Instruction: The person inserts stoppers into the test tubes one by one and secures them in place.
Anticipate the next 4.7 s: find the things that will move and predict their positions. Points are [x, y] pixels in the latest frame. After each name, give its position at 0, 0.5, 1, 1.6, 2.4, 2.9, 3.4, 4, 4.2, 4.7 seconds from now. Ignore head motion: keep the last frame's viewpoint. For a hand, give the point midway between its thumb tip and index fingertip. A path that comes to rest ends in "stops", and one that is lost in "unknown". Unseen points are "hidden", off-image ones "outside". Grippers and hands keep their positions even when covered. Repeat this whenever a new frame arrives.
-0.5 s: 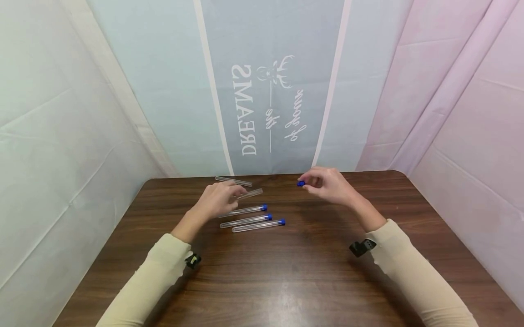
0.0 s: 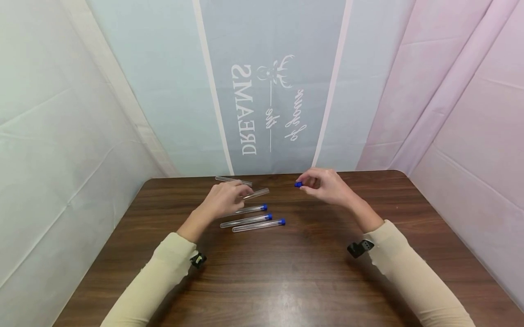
clear test tube: [250, 196] [256, 195] [260, 195] [264, 196] [265, 196] stops
blue stopper: [298, 184] [296, 186] [292, 187] [288, 189] stops
left hand: [249, 199] [256, 198] [260, 198] [264, 198] [266, 199] stops
right hand: [305, 187] [302, 189] [297, 190] [294, 192] [293, 193] [291, 194] [291, 195] stops

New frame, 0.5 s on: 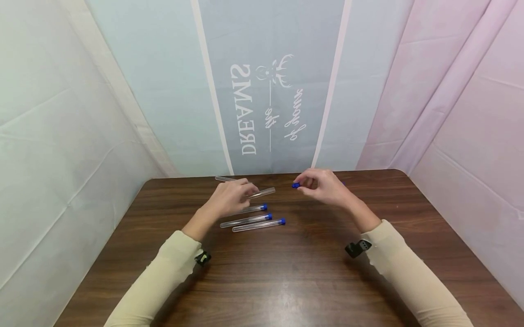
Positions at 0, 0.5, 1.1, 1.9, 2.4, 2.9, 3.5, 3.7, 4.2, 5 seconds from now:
clear test tube: [255, 195] [260, 195] [263, 195] [265, 196] [265, 197] stops
blue stopper: [296, 185] [292, 187] [288, 189] [287, 190] [286, 191] stops
left hand: [256, 198] [260, 197] [264, 198] [266, 199] [267, 199] [265, 201] stops
right hand: [302, 188] [297, 190] [294, 192] [293, 193] [291, 194] [291, 194] stops

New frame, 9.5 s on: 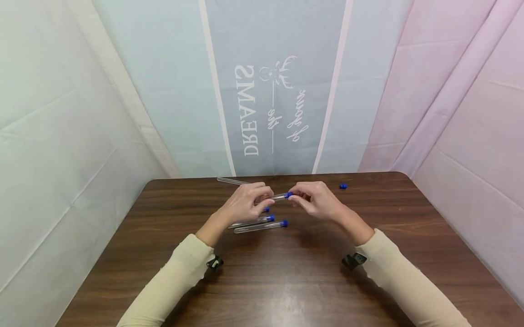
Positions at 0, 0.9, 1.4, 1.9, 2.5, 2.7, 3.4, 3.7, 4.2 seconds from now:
clear test tube: [269, 199] [268, 201] [268, 201] [270, 201] [270, 199] [269, 199] [268, 199] [261, 199] [247, 198]
blue stopper: [288, 195] [286, 198] [287, 198] [288, 199] [288, 196] [288, 196] [291, 196] [283, 195] [268, 194]
left hand: [276, 203] [274, 205] [274, 205] [276, 205] [276, 203] [276, 203] [269, 201] [262, 200] [248, 200]
right hand: [294, 200] [295, 203] [293, 201] [293, 203] [292, 200] [292, 199] [296, 199] [304, 198] [322, 194]

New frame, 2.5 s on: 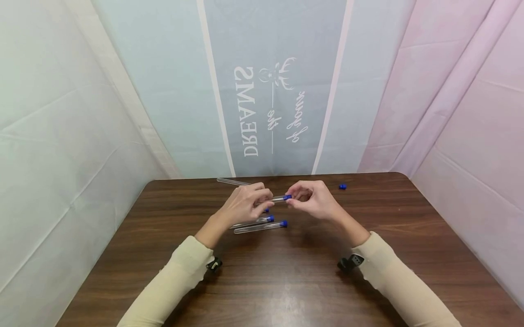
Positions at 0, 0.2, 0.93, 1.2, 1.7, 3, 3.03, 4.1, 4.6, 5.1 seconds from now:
clear test tube: [269, 200] [269, 200] [268, 201] [261, 200] [247, 199] [236, 196] [236, 196] [233, 210] stops
blue stopper: [287, 197] [288, 197] [290, 197] [282, 196] [267, 195] [254, 191] [254, 191] [252, 206] stops
left hand: [275, 204] [275, 204] [269, 202] [262, 201] [247, 201] [236, 198] [236, 199] [235, 209] stops
right hand: [291, 201] [291, 200] [296, 200] [304, 199] [321, 195] [345, 182] [345, 182] [348, 187] stops

